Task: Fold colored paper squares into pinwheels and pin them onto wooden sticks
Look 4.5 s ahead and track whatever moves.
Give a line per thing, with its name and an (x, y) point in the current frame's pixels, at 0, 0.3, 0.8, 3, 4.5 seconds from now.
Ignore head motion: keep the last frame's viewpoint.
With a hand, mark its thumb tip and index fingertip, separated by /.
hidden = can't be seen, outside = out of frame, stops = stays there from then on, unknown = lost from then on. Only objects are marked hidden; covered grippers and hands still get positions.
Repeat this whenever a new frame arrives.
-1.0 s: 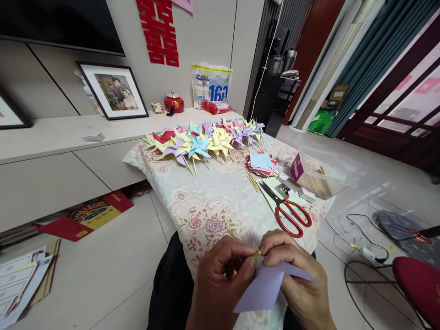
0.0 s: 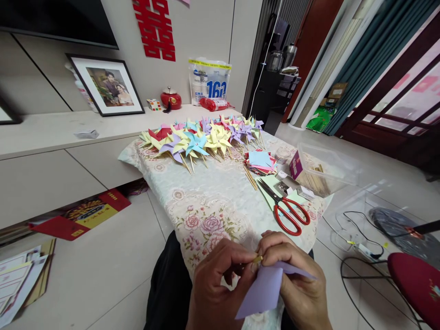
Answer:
purple paper pinwheel: (268, 282) (266, 283) (266, 283) (267, 271) (238, 228)
right hand: (268, 266)/(264, 270) (270, 270)/(263, 271) (266, 267)/(263, 272) (271, 259)/(267, 260) (251, 242)/(249, 221)

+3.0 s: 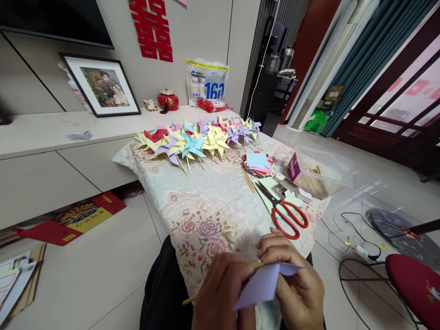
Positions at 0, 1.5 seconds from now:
purple paper pinwheel: (265, 280) (235, 234)
right hand: (269, 267)/(264, 268) (249, 248)/(246, 226)

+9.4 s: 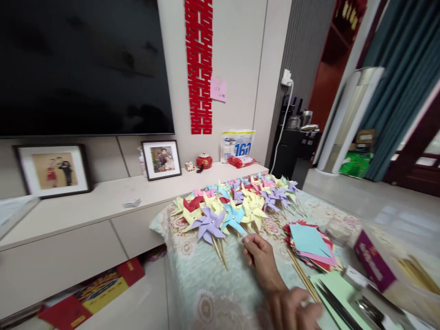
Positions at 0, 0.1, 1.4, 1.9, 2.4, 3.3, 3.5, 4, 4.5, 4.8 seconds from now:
light blue paper square: (309, 239) (309, 239) (306, 233) (315, 222) (292, 281) (291, 291) (292, 286) (299, 282) (276, 283) (287, 294)
right hand: (245, 237)/(244, 247) (262, 234)/(259, 243) (319, 247)/(316, 253) (333, 226)/(323, 226) (300, 277)/(296, 277) (295, 291)/(289, 275) (299, 286)/(295, 276) (305, 281)/(301, 275) (306, 285)/(294, 265) (309, 268)/(296, 263)

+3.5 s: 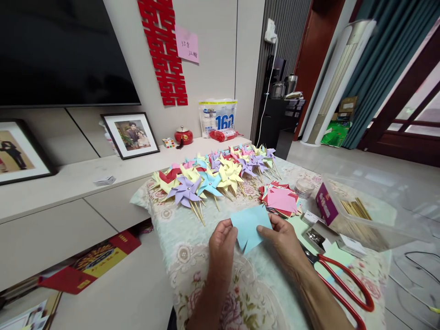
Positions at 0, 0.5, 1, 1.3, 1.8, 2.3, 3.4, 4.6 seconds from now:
light blue paper square: (251, 227) (257, 224) (238, 228) (246, 233) (258, 248) (252, 233) (252, 229) (241, 218)
left hand: (238, 226)/(240, 222) (239, 225)/(251, 223) (239, 225)/(236, 217) (248, 230)/(246, 222) (260, 242)/(260, 232) (248, 232)/(242, 228) (230, 221)/(241, 223) (245, 216)/(241, 215)
right hand: (256, 226)/(256, 221) (264, 223)/(260, 219) (264, 226)/(255, 213) (266, 212)/(259, 212) (258, 230)/(256, 218) (260, 223)/(260, 215) (262, 222)/(262, 220) (254, 230)/(246, 228)

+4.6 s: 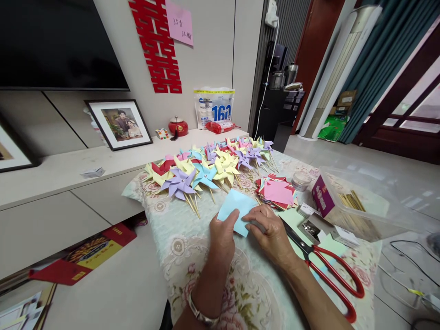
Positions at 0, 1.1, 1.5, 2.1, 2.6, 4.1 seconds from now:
light blue paper square: (238, 211) (242, 210) (242, 211) (244, 212) (244, 217) (250, 219)
left hand: (242, 209)/(238, 207) (243, 214)/(243, 217) (245, 215)/(246, 217) (247, 219)/(246, 224) (245, 218)/(244, 223) (253, 221)/(251, 212)
right hand: (250, 223)/(243, 221) (247, 222)/(251, 232) (248, 222)/(254, 231) (250, 223)/(253, 231) (263, 209)/(263, 206) (252, 219)/(253, 203)

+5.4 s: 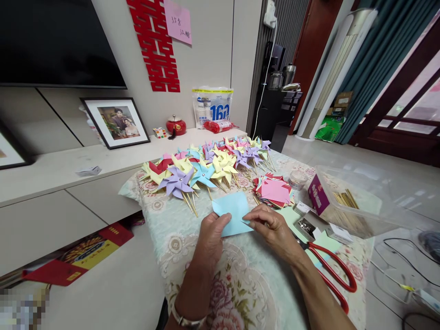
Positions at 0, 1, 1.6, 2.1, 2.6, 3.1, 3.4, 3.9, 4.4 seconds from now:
light blue paper square: (232, 214) (238, 216) (240, 218) (241, 217) (241, 217) (241, 216) (244, 223) (245, 232) (247, 236)
left hand: (234, 213)/(233, 211) (238, 220)/(238, 215) (244, 223)/(243, 220) (245, 223)/(244, 221) (245, 225)/(244, 222) (243, 225)/(243, 223) (244, 228)/(244, 226) (236, 234)/(236, 234) (239, 237)/(240, 235)
right hand: (249, 222)/(243, 220) (248, 228)/(248, 234) (251, 225)/(251, 231) (251, 225)/(251, 230) (251, 225)/(251, 230) (250, 225)/(250, 231) (258, 210)/(258, 199) (247, 233)/(241, 205) (247, 236)/(240, 206)

